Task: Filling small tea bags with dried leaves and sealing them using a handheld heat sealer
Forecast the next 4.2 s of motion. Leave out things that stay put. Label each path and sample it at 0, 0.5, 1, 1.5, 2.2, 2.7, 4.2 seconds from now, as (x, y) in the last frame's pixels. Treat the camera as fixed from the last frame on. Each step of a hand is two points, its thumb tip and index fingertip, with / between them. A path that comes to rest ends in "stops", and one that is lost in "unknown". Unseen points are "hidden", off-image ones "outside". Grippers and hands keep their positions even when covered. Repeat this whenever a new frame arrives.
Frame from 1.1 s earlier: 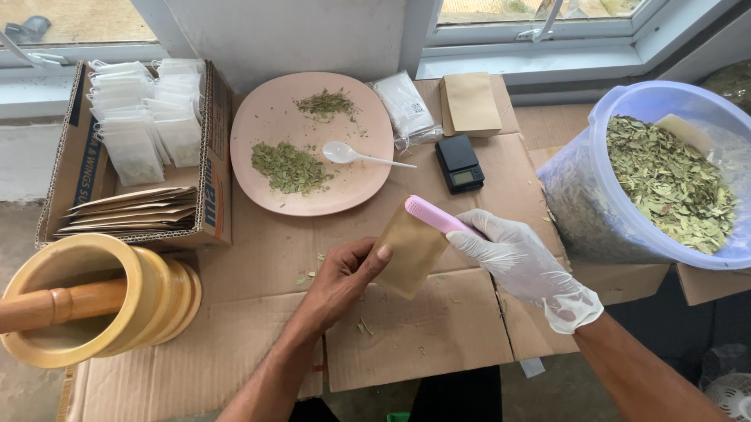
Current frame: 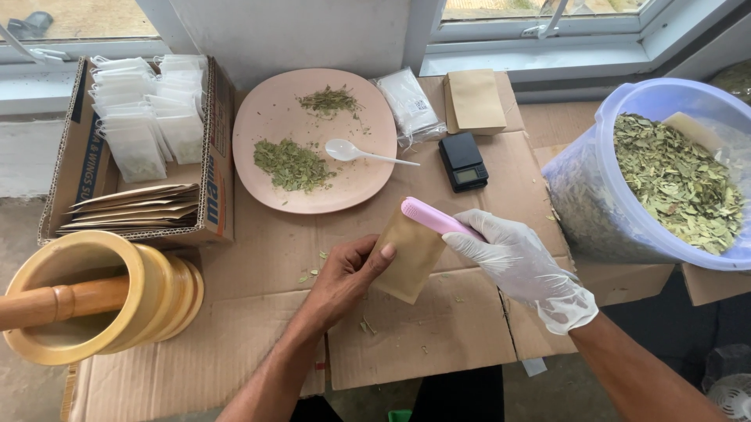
pink handheld heat sealer: (453, 230) (451, 231) (457, 237) (451, 251) (514, 241) (523, 260) (523, 260)
brown paper pouch: (408, 257) (407, 260) (408, 260) (402, 267) (386, 252) (384, 246) hidden
left hand: (393, 245)/(409, 252) (397, 247)/(410, 254) (398, 246)/(408, 243) (398, 245)/(399, 247) (382, 234)/(385, 239) (369, 225)/(375, 231) (348, 220)/(341, 213)
right hand: (449, 236)/(450, 227) (446, 238)/(454, 220) (446, 247)/(452, 228) (437, 257)/(442, 237) (492, 255)/(502, 215) (458, 278)/(463, 215) (375, 214)/(376, 202)

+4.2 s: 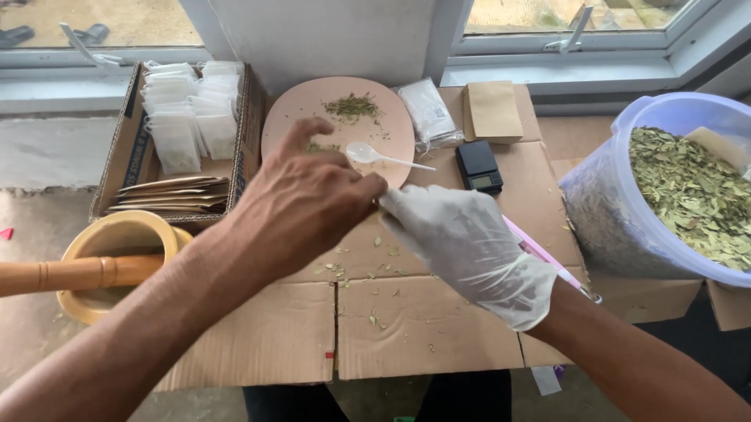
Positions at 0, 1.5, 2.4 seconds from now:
left hand: (365, 212)/(358, 205) (154, 183)/(191, 183) (206, 132)/(218, 100)
right hand: (390, 208)/(392, 197) (567, 245)/(558, 226) (442, 258)/(432, 245)

